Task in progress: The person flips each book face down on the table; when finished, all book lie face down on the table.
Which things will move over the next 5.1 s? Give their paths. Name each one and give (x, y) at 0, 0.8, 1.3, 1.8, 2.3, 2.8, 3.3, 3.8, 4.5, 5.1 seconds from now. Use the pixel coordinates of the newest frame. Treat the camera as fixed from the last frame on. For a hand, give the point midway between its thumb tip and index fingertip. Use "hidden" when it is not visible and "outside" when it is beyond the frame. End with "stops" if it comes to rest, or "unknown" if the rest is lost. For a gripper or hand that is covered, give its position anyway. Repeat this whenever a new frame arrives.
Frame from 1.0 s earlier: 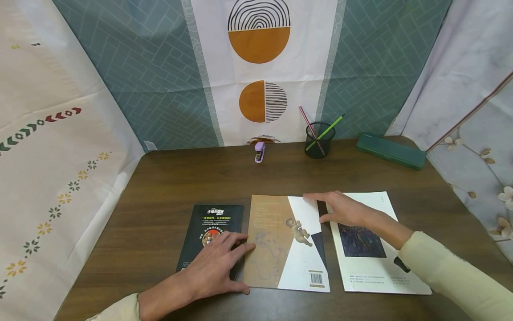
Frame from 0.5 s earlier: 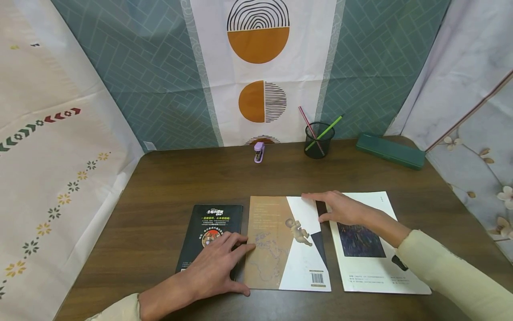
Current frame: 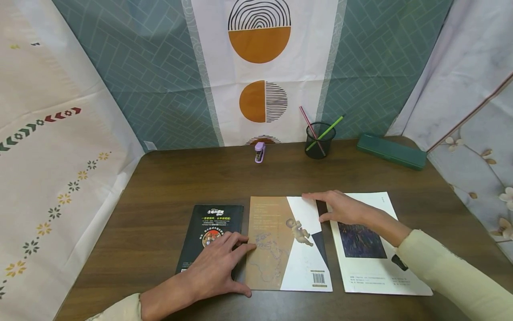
white magazine with pale green back cover: (377, 243) (377, 243) (377, 243) (377, 243) (377, 243) (377, 243) (377, 243) (378, 241) (379, 241) (382, 231)
left hand: (253, 270) (250, 254) (264, 229) (301, 231) (331, 251) (341, 268) (344, 272) (346, 268) (350, 265) (344, 244)

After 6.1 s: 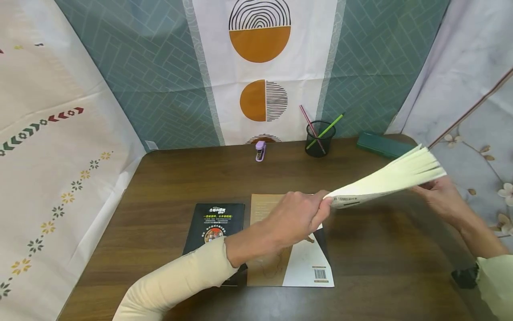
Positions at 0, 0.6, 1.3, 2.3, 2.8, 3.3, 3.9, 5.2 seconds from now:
white magazine with pale green back cover: (383, 183) (363, 176) (347, 186) (342, 197) (340, 202) (345, 213) (352, 224) (354, 229)
left hand: (324, 208) (312, 190) (294, 196) (290, 215) (294, 226) (305, 244) (317, 261) (335, 271)
right hand: (402, 180) (403, 176) (397, 174) (384, 165) (378, 162) (371, 163) (365, 167) (354, 172)

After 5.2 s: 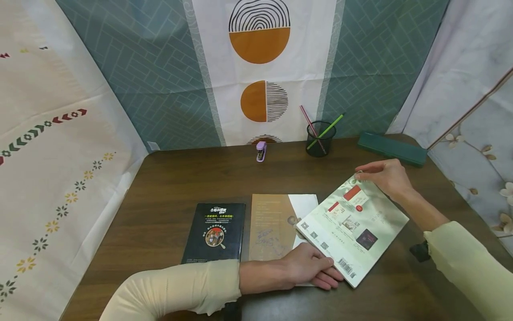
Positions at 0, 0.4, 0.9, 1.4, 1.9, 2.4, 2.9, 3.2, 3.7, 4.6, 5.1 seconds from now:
white magazine with pale green back cover: (354, 228) (354, 228) (354, 229) (354, 229) (354, 229) (354, 229) (354, 230) (355, 229) (357, 232) (363, 233) (364, 233)
left hand: (335, 271) (336, 270) (335, 271) (335, 257) (321, 233) (310, 228) (311, 229) (311, 227) (316, 237) (323, 247) (327, 249)
right hand: (354, 172) (353, 174) (351, 175) (354, 174) (362, 185) (372, 204) (383, 214) (384, 216) (386, 214) (385, 209) (384, 208)

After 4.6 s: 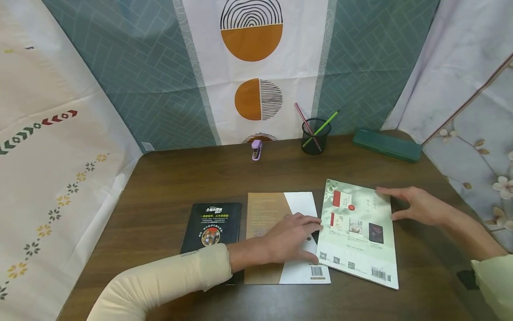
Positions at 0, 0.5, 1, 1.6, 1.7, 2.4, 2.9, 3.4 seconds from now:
white magazine with pale green back cover: (358, 230) (359, 230) (362, 230) (365, 233) (366, 233) (368, 235) (369, 236) hidden
left hand: (319, 245) (323, 247) (328, 251) (332, 257) (333, 258) (336, 264) (336, 264) unknown

